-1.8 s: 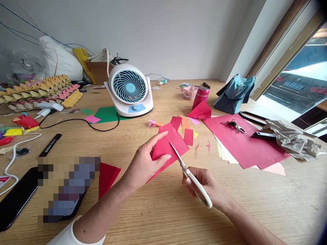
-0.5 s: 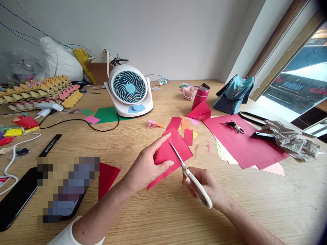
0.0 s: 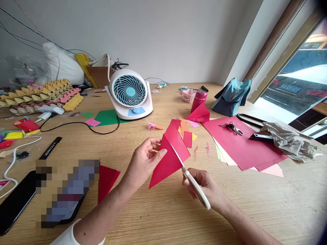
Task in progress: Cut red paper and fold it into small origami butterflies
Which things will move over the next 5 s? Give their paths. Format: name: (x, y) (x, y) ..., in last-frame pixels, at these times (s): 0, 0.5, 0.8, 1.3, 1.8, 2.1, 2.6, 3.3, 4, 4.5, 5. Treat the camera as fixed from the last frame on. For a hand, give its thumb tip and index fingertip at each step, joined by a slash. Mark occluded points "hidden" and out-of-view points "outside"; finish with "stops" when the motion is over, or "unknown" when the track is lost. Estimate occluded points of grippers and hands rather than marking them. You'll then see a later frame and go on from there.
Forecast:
white-handled scissors: (189, 176) (187, 178) (187, 178) (187, 177) (188, 178) (188, 178) (188, 177) (188, 175) (217, 147) (220, 152) (220, 152)
red paper triangle: (167, 162) (165, 166) (166, 169) (166, 170) (167, 174) (168, 175) (169, 179) (171, 179) (164, 182) (171, 199) (176, 184)
red paper offcut strip: (178, 144) (177, 146) (179, 147) (176, 145) (177, 146) (180, 150) (179, 148) (196, 158) stops
left hand: (168, 149)/(163, 144) (166, 147)/(156, 158) (168, 149)/(158, 160) (166, 148)/(160, 159) (168, 150)/(158, 163) (169, 151)/(159, 163) (170, 153)/(160, 165) (171, 154)/(161, 165) (170, 161)/(162, 168) (172, 181)/(172, 180) (120, 184)/(114, 171)
right hand: (181, 179)/(188, 188) (179, 183)/(186, 190) (180, 182)/(187, 190) (180, 183)/(187, 190) (179, 184)/(188, 190) (179, 184)/(190, 191) (183, 185)/(189, 190) (182, 180)/(191, 187) (220, 151)/(223, 153) (164, 208)/(174, 207) (177, 184)/(189, 189)

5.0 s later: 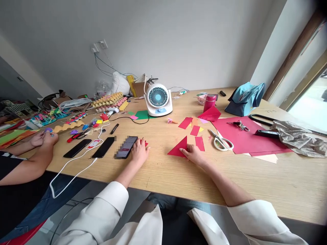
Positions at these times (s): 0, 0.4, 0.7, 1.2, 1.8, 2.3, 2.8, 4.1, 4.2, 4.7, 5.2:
red paper triangle: (179, 148) (182, 147) (188, 139) (181, 137) (180, 142) (179, 144) (179, 145) (184, 150) stops
red paper triangle: (145, 144) (148, 141) (174, 136) (177, 131) stops
left hand: (148, 147)/(146, 140) (152, 146)/(152, 143) (175, 143)/(178, 142) (178, 134)/(176, 139) (179, 138)/(178, 141) (179, 138)/(175, 142) (179, 138)/(174, 142) (182, 153)/(184, 153) (181, 151)/(182, 153) (181, 147)/(180, 149) (182, 148)/(181, 149)
right hand: (180, 148)/(187, 153) (181, 147)/(189, 153) (186, 138)/(190, 145) (179, 136)/(181, 141) (188, 139)/(188, 138) (187, 145)/(185, 142) (189, 146)/(185, 143) (190, 151)/(192, 155) (191, 151)/(192, 155) (191, 151)/(191, 153) (192, 151)/(192, 152)

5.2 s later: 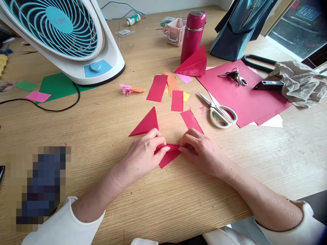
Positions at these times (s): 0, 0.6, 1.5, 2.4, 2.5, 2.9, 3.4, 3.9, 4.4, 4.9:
right hand: (183, 148)/(184, 150) (186, 148)/(185, 151) (183, 147)/(187, 151) (187, 146)/(190, 149) (186, 147)/(190, 149) (186, 146)/(190, 150) (191, 150)/(185, 148) (192, 161)/(185, 149) stops

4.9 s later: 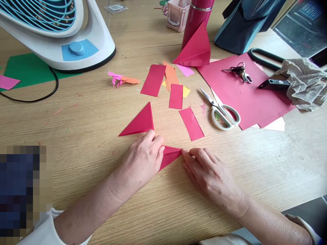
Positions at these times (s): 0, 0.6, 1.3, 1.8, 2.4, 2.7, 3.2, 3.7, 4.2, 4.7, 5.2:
red paper triangle: (168, 155) (167, 156) (157, 149) (154, 148) (153, 149) (153, 148) (166, 153) (159, 156) (163, 156) (164, 179) (138, 124)
left hand: (158, 146)/(160, 151) (158, 146)/(159, 150) (167, 173)/(174, 153) (176, 188)/(171, 153) (178, 191)/(171, 153) (179, 190)/(170, 153) (176, 188)/(168, 152) (152, 177)/(150, 155) (154, 153)/(151, 148) (162, 170)/(164, 170) (150, 133)/(149, 124)
right hand: (188, 163)/(182, 152) (187, 165)/(176, 151) (181, 162)/(175, 155) (183, 164)/(174, 154) (182, 168)/(173, 152) (184, 167)/(173, 153) (185, 165)/(183, 151) (184, 164)/(184, 150) (184, 159)/(181, 146) (180, 166)/(175, 157) (148, 139)/(155, 142)

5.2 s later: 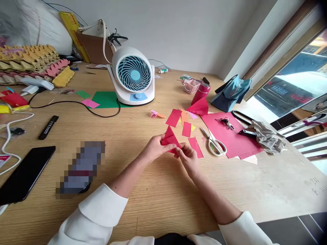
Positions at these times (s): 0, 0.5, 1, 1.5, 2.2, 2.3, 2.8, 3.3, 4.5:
red paper triangle: (170, 139) (175, 145) (179, 150) (172, 143) (171, 139) (171, 139) (174, 136) (174, 137) (139, 147)
left hand: (177, 144)/(174, 140) (176, 145)/(171, 148) (177, 147)/(172, 154) (173, 139)/(169, 141) (174, 141)/(172, 139) (174, 141)/(172, 139) (179, 150)/(175, 150) (180, 150)/(176, 153) (142, 136)/(143, 137)
right hand: (176, 147)/(176, 151) (176, 152)/(179, 158) (176, 154)/(176, 157) (175, 155)/(182, 165) (173, 157)/(179, 164) (172, 158)/(179, 165) (174, 156)/(179, 164) (173, 156)/(179, 165) (171, 165)/(168, 168)

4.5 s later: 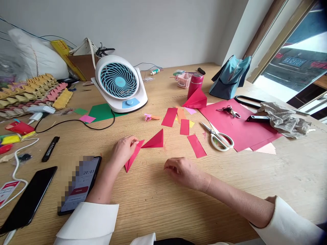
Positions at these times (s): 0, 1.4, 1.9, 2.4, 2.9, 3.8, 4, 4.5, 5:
red paper triangle: (155, 141) (174, 160) (176, 162) (174, 167) (168, 164) (176, 164) stops
left hand: (137, 143)/(139, 144) (168, 158)/(170, 162) (172, 162)/(172, 167) (175, 161)/(175, 162) (152, 129)/(146, 120) (174, 161)/(174, 165) (172, 158)/(172, 162) (169, 158)/(170, 161) (171, 162)/(172, 161)
right hand: (170, 171)/(167, 174) (182, 161)/(180, 163) (183, 162)/(183, 166) (184, 164)/(184, 168) (183, 162)/(184, 167) (185, 162)/(185, 165) (185, 161)/(185, 164) (183, 162)/(184, 161) (183, 163)/(184, 164)

